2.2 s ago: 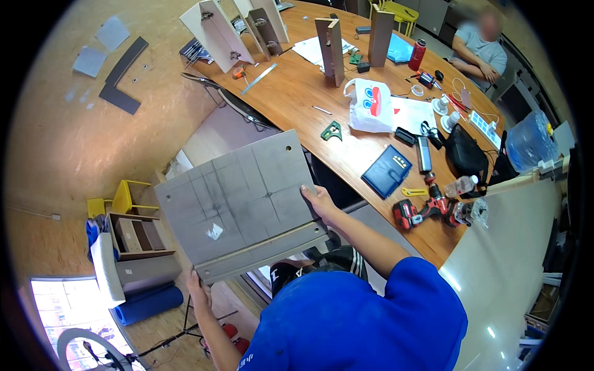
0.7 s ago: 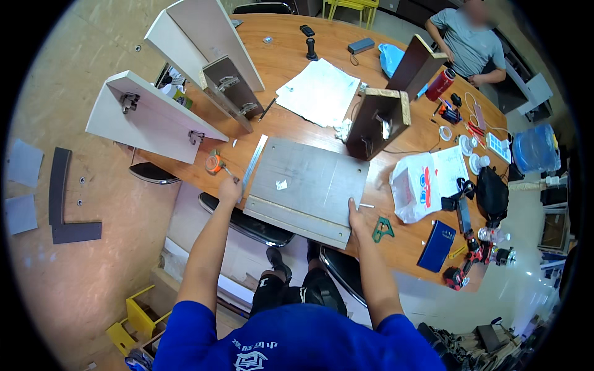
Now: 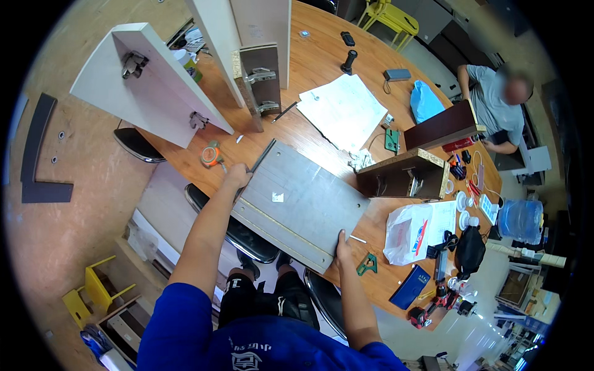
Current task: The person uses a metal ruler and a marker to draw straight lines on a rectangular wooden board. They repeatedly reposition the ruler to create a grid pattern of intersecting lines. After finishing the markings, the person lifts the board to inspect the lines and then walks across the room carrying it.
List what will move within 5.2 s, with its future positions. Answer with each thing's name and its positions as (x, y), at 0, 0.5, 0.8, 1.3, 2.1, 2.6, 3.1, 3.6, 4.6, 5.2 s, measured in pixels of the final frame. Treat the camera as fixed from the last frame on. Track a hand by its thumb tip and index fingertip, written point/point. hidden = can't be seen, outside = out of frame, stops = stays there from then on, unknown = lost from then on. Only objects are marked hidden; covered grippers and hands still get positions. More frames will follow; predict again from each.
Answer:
gray rectangular wooden board: (297, 203) (301, 195) (281, 208) stops
metal ruler: (261, 159) (138, 233) (93, 287) (71, 251) (47, 146) (64, 148) (63, 148) (66, 148) (63, 147) (61, 146)
left hand: (252, 175)/(246, 172) (181, 220)/(179, 220) (145, 269)/(144, 271) (111, 252)/(107, 249) (65, 162)/(61, 160) (63, 161)/(59, 160) stops
right hand: (344, 229)/(340, 232) (340, 223)/(346, 228) (319, 205)/(322, 211) (185, 212)/(188, 213) (74, 136)/(77, 136) (69, 132)/(72, 134) stops

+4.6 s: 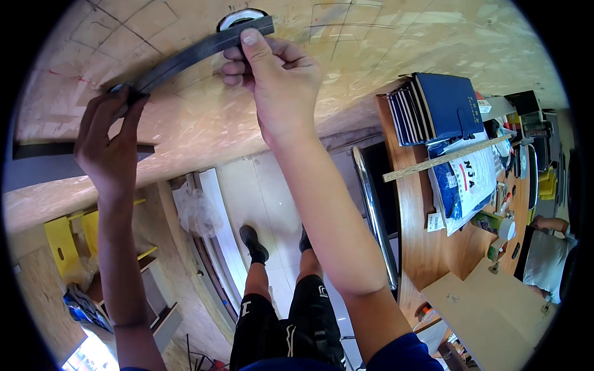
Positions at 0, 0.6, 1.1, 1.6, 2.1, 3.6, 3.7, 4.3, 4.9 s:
gray rectangular wooden board: (417, 354) (417, 354) (417, 354) (417, 354) (417, 354) (417, 354) (417, 354) (417, 354) (414, 336)
metal ruler: (176, 63) (174, 62) (175, 61) (176, 61) (173, 61) (393, 340) (409, 332) (424, 303) (431, 298)
left hand: (139, 98)/(126, 90) (138, 98)/(126, 89) (139, 98)/(127, 89) (141, 95)/(129, 88) (137, 96)/(127, 86) (370, 344)/(363, 340) (391, 335)/(386, 330) (410, 310)/(410, 302) (412, 311)/(413, 302)
right hand: (250, 31)/(243, 43) (248, 30)/(240, 42) (249, 29)/(241, 42) (253, 27)/(246, 41) (246, 28)/(241, 41) outside outside (381, 369)/(382, 365) (382, 354)/(379, 355)

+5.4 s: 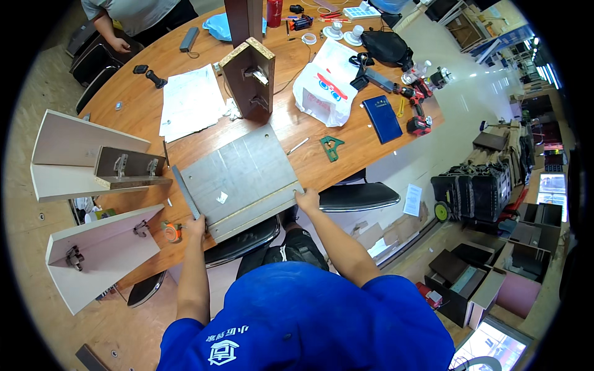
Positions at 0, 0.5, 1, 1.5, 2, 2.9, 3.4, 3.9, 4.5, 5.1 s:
gray rectangular wooden board: (241, 182) (239, 181) (236, 180) (243, 183) (245, 178) (337, 238) (376, 268) (454, 221) (493, 165) (491, 101)
metal ruler: (187, 194) (182, 191) (186, 188) (191, 182) (193, 180) (193, 172) hidden hidden hidden hidden
left hand: (201, 214)/(201, 215) (199, 216)/(201, 217) (202, 214)/(199, 213) (197, 205)/(200, 205) (201, 197)/(206, 201) (201, 191)/(198, 191) (274, 199)/(269, 193) (433, 188)/(426, 190) (486, 136)/(480, 145) (490, 97)/(488, 99)
right hand: (295, 191)/(303, 193) (286, 192)/(295, 192) (289, 186)/(298, 184) (300, 191)/(299, 193) (287, 189)/(286, 185) (346, 266)/(346, 256) (366, 290)/(367, 283) (440, 252)/(439, 247) (490, 196)/(484, 191) (493, 112)/(490, 109)

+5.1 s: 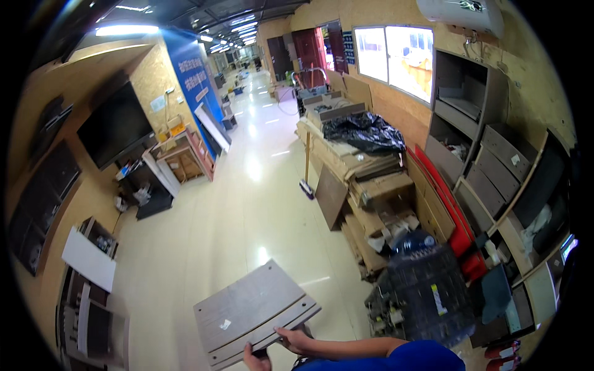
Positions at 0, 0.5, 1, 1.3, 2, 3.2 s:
gray rectangular wooden board: (253, 313) (224, 260) (224, 205) (225, 178) (226, 142) (233, 108)
left hand: (244, 340)/(249, 332) (221, 266)/(218, 266) (223, 202)/(221, 203) (218, 168)/(216, 170) (221, 142)/(220, 144) (231, 108)/(229, 110)
right hand: (275, 331)/(271, 325) (377, 287)/(379, 289) (290, 173)/(291, 175) (281, 171)/(282, 174) (268, 119)/(269, 121) (264, 80)/(265, 81)

